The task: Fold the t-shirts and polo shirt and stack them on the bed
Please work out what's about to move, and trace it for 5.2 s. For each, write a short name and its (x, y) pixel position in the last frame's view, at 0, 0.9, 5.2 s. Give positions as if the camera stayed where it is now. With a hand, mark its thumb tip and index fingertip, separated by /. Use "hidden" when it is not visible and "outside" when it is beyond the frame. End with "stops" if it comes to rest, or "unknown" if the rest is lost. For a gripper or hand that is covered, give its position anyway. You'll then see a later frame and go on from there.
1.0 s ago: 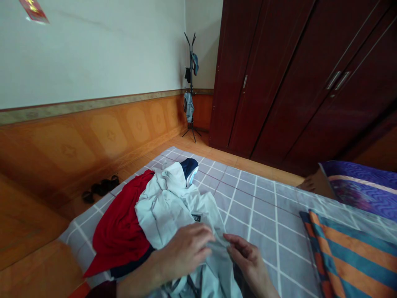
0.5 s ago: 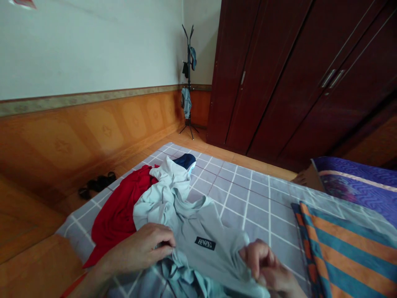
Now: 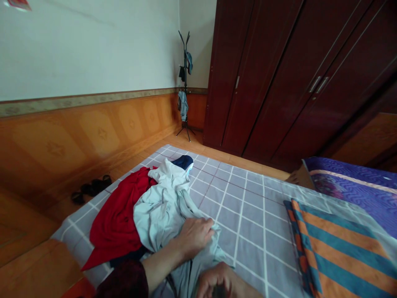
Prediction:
light grey t-shirt: (174, 225) (163, 231) hidden
left hand: (214, 234)/(212, 230) (139, 210)/(157, 211) unknown

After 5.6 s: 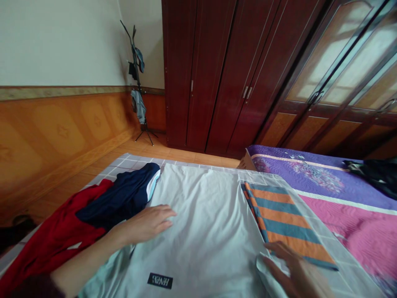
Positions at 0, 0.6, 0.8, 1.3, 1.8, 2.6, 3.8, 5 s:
light grey t-shirt: (200, 236) (188, 219) (184, 217) (181, 214) (176, 212) (176, 212) (188, 214) (192, 243)
left hand: (171, 225)/(177, 218) (164, 180)/(163, 174) (162, 177)/(161, 173) (156, 179)/(157, 179) (162, 178)/(161, 171) (169, 182)/(169, 175) (171, 185)/(172, 177) (183, 207)/(185, 191)
right hand: (252, 257)/(249, 243) (206, 187)/(210, 179) (197, 181)/(200, 173) (190, 178)/(195, 170) (175, 168)/(177, 164) (169, 165)/(170, 160) (213, 179)/(218, 173) (233, 265)/(230, 238)

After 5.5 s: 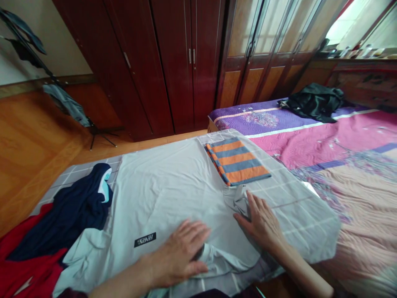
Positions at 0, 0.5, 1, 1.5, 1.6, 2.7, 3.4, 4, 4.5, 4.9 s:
light grey t-shirt: (172, 211) (173, 212) (173, 208) (165, 204) (163, 204) (166, 201) (170, 203) (167, 210) (163, 204) (166, 198)
left hand: (204, 267)/(209, 232) outside/(252, 288) outside/(253, 271) (220, 233)/(220, 239) (208, 210)/(210, 214) (195, 195)/(198, 191) (210, 217)/(214, 201) (199, 246)/(199, 231) (92, 251)/(93, 242) (66, 276)/(62, 276)
right hand: (239, 211)/(244, 196) (247, 213)/(255, 219) (250, 204)/(244, 199) (226, 222)/(220, 210) (230, 238)/(223, 223) (229, 261)/(230, 269) (225, 262)/(228, 266) (201, 202)/(197, 184) (183, 214)/(173, 195) outside/(111, 277)

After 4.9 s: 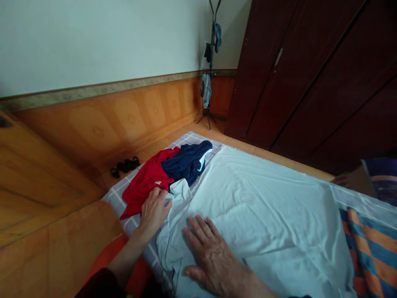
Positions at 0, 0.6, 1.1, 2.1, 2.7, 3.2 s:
light grey t-shirt: (251, 223) (255, 224) (259, 225) (249, 219) (245, 231) (247, 250)
left hand: (168, 198)/(166, 195) (162, 187)/(161, 187) (184, 258)/(192, 237) (156, 260)/(167, 261) (157, 246)/(167, 244) (167, 294)/outside
right hand: (189, 278)/(185, 233) (193, 252)/(192, 221) (218, 210)/(219, 200) (191, 213)/(192, 194) (204, 225)/(202, 205) unknown

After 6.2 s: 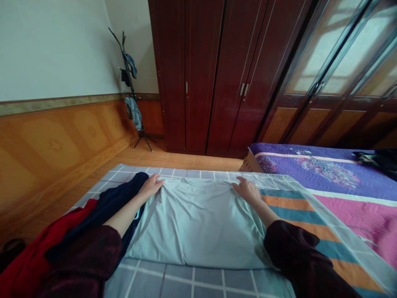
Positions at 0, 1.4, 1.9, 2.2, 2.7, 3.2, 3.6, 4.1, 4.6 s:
light grey t-shirt: (200, 223) (197, 246) (190, 243) (189, 245) (191, 241) (192, 239) (195, 239) (197, 241) (196, 242)
left hand: (165, 182)/(163, 178) (178, 236)/(176, 218) (182, 238)/(174, 214) (178, 233)/(170, 211) (170, 227)/(166, 210) (169, 227)/(166, 211) (168, 271)/(170, 260) outside outside
right hand: (235, 184)/(236, 178) (212, 245)/(205, 227) (183, 195)/(186, 192) (178, 190)/(181, 186) (204, 208)/(208, 194) (212, 217)/(214, 200) (229, 281)/(221, 253) outside outside

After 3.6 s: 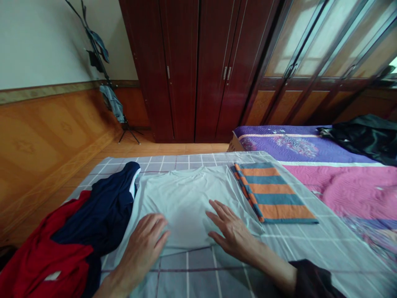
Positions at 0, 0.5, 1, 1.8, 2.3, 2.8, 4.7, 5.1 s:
left hand: (166, 232)/(167, 225) (147, 270)/(151, 270) (168, 260)/(168, 267) (168, 245)/(170, 216) (188, 237)/(188, 208) (177, 193)/(174, 180) (258, 232)/(257, 231) (231, 213)/(232, 215)
right hand: (214, 230)/(208, 213) (241, 239)/(239, 243) (207, 251)/(208, 254) (224, 223)/(224, 204) (217, 205)/(219, 190) (186, 200)/(188, 184) (224, 170)/(228, 172) (252, 198)/(257, 205)

